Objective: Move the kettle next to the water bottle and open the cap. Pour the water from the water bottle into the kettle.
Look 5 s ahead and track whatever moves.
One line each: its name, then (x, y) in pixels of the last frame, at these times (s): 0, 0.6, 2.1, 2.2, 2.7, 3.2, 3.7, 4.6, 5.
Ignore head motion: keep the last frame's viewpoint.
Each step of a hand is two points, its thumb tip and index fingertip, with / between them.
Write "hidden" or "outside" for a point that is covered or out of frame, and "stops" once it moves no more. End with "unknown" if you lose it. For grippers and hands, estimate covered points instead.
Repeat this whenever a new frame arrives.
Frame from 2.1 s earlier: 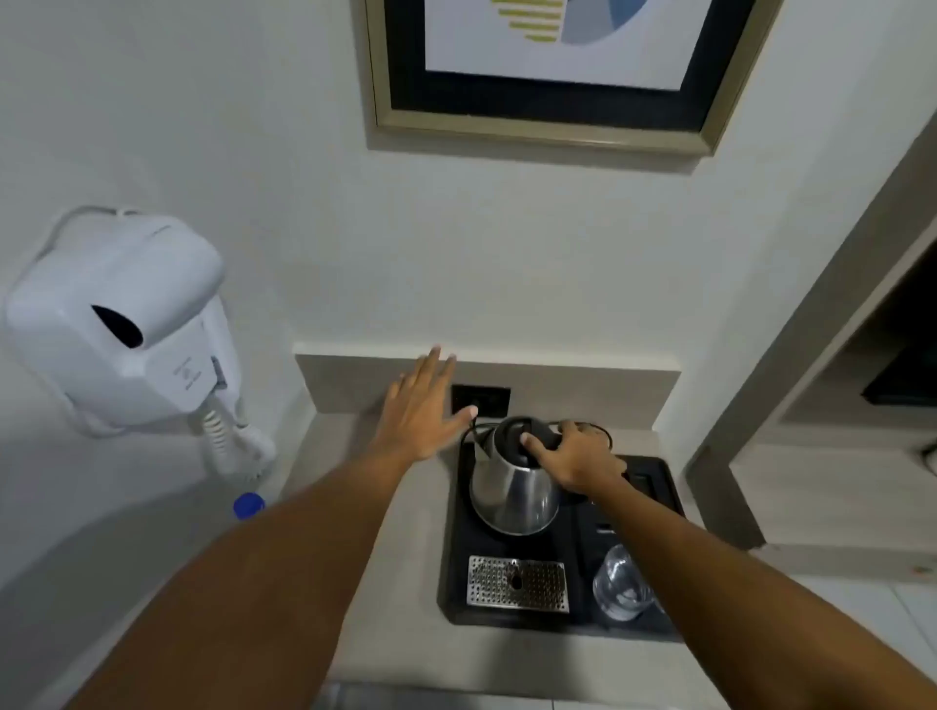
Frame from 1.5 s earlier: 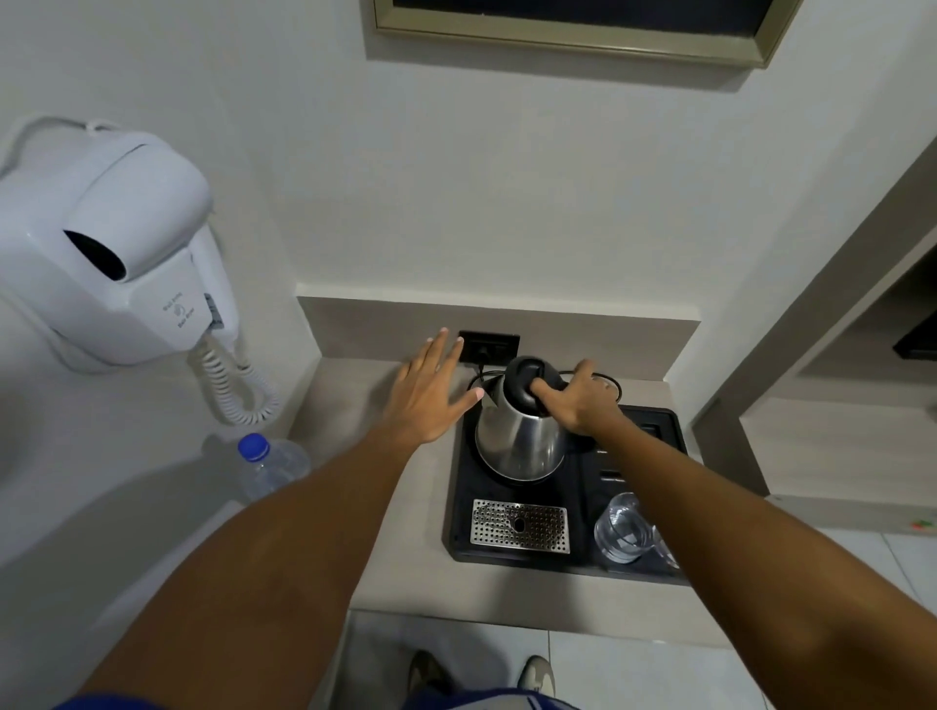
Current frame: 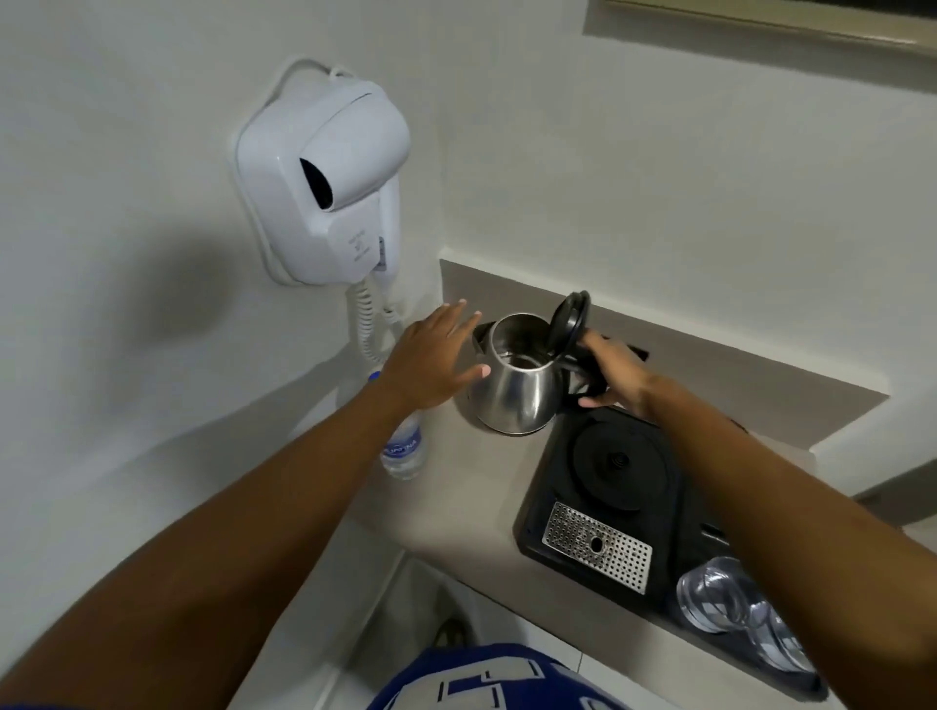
steel electric kettle with black lid and handle: (517, 378) (477, 402) (478, 398) (477, 397) (479, 398) (486, 400) stops
clear plastic water bottle: (400, 438) (400, 438) (400, 438) (400, 438) (391, 406) (413, 419) stops
blue bottle cap: (375, 376) (380, 382) (446, 502) stops
left hand: (485, 364)/(473, 311) (388, 386)/(381, 359) (444, 496)/(411, 475) (428, 470)/(377, 454) (428, 423)/(396, 394) (443, 427)/(413, 390) (432, 441)/(409, 401) stops
right hand: (566, 331)/(555, 356) (513, 358)/(512, 383) (521, 361)/(516, 383) (521, 361)/(517, 383) (522, 360)/(518, 385) stops

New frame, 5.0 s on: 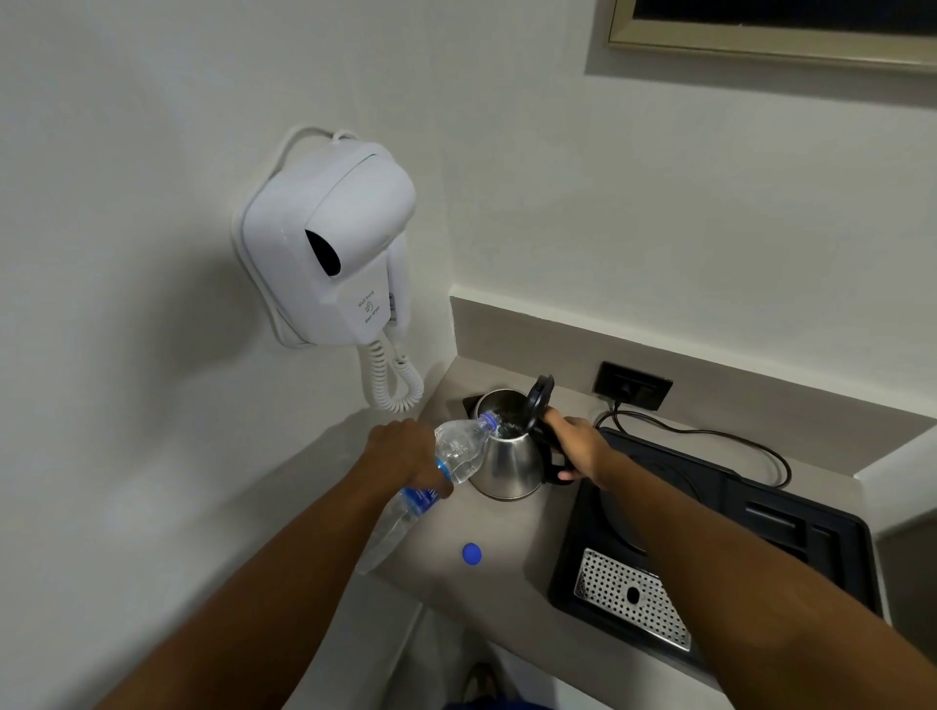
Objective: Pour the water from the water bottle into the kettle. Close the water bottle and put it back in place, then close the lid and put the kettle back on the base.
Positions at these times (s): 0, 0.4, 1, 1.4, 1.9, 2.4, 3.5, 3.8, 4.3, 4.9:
blue bottle cap: (471, 553) (471, 553) (471, 553) (471, 553) (471, 550) (498, 496) (425, 442) stops
left hand: (451, 489)/(424, 448) (453, 486)/(429, 442) (456, 487)/(428, 445) (460, 521)/(424, 466) (478, 591)/(483, 565) (493, 490)/(494, 470) (427, 443)/(420, 426) (481, 435)/(471, 390) (504, 446)/(499, 396) (507, 433)/(510, 401)
right hand: (539, 403)/(540, 434) (539, 403)/(539, 434) (537, 403)/(537, 433) (540, 404)/(538, 433) (540, 405)/(537, 431) (542, 406)/(537, 431) (538, 402)/(537, 430) (525, 398)/(535, 431) (502, 405)/(536, 428) (539, 435)/(553, 442)

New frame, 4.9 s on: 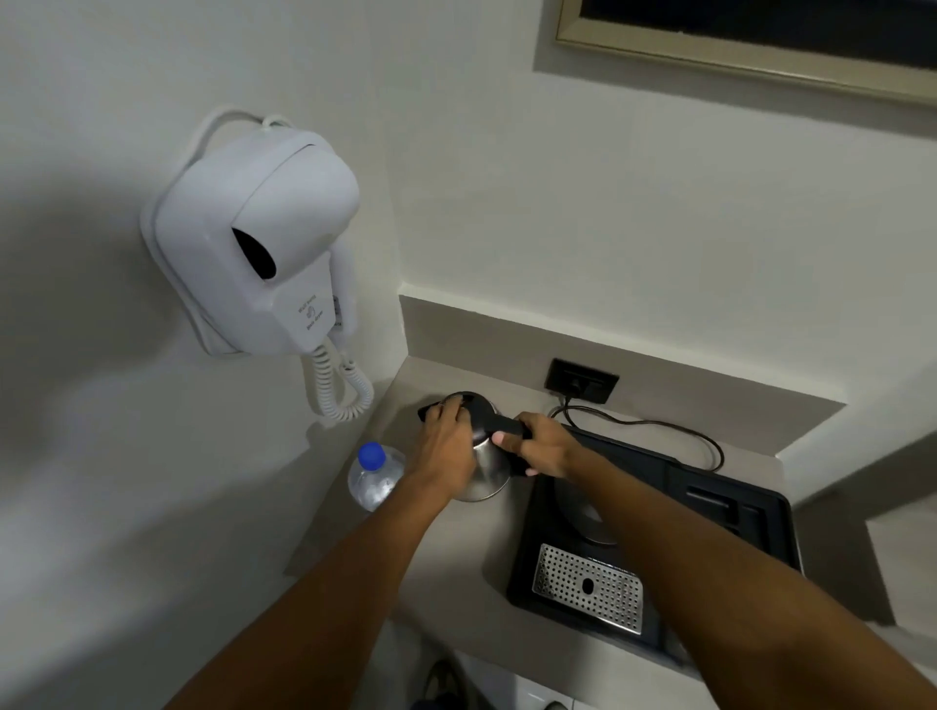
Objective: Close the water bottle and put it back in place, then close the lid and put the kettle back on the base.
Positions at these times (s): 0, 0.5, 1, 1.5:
steel electric kettle with black lid and handle: (476, 447) (585, 445) (629, 483) (632, 488)
left hand: (463, 436)/(464, 403) (594, 431)/(590, 390) (643, 466)/(647, 420) (644, 475)/(645, 427)
right hand: (495, 437)/(508, 443) (628, 431)/(631, 435) (682, 464)/(679, 472) (720, 465)/(697, 467)

